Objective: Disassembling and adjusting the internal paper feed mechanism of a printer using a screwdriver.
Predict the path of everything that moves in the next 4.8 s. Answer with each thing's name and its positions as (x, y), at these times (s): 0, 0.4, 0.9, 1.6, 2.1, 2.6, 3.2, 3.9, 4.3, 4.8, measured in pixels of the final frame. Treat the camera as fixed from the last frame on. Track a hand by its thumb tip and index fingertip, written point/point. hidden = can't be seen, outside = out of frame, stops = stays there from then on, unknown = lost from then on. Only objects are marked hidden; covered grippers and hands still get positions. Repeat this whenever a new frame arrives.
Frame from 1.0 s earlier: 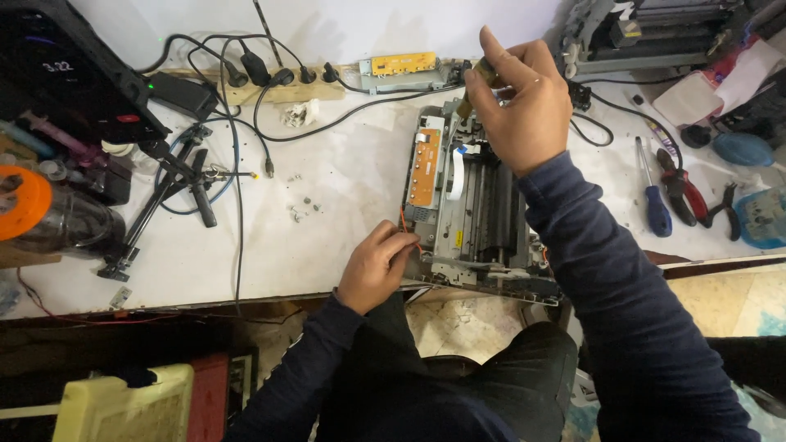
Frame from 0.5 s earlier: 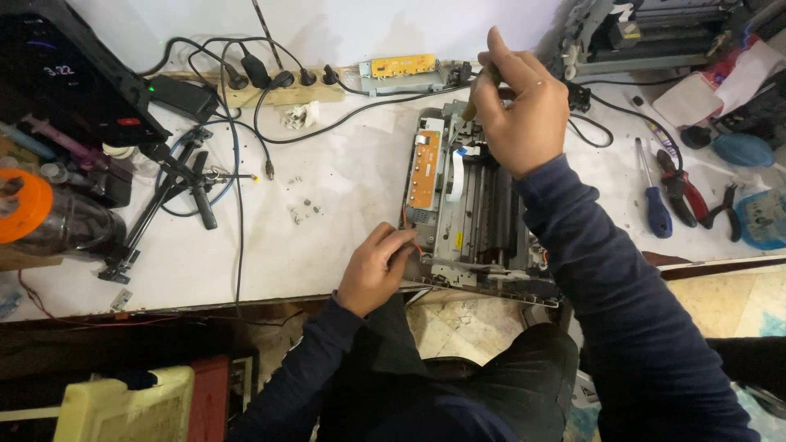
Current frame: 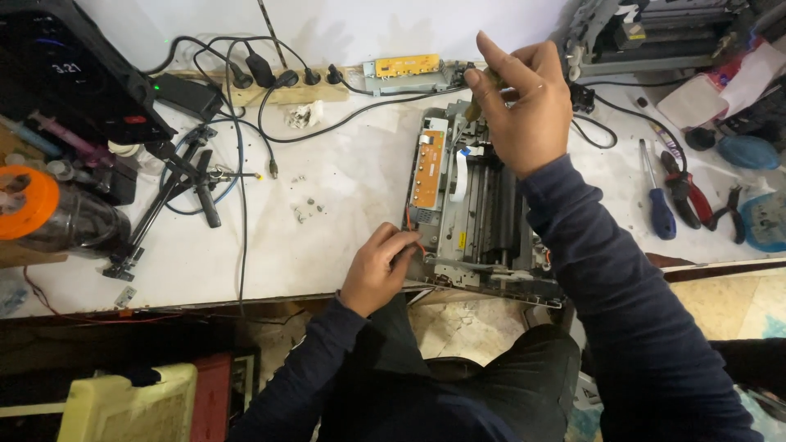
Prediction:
right hand: (475, 74)/(486, 36) (476, 75)/(487, 36) (478, 79)/(488, 35) (478, 84)/(487, 35) (479, 89)/(488, 36) (480, 91)/(489, 34) (482, 92)/(493, 32) (480, 80)/(487, 42) (470, 84)/(475, 48) (494, 76)/(491, 34)

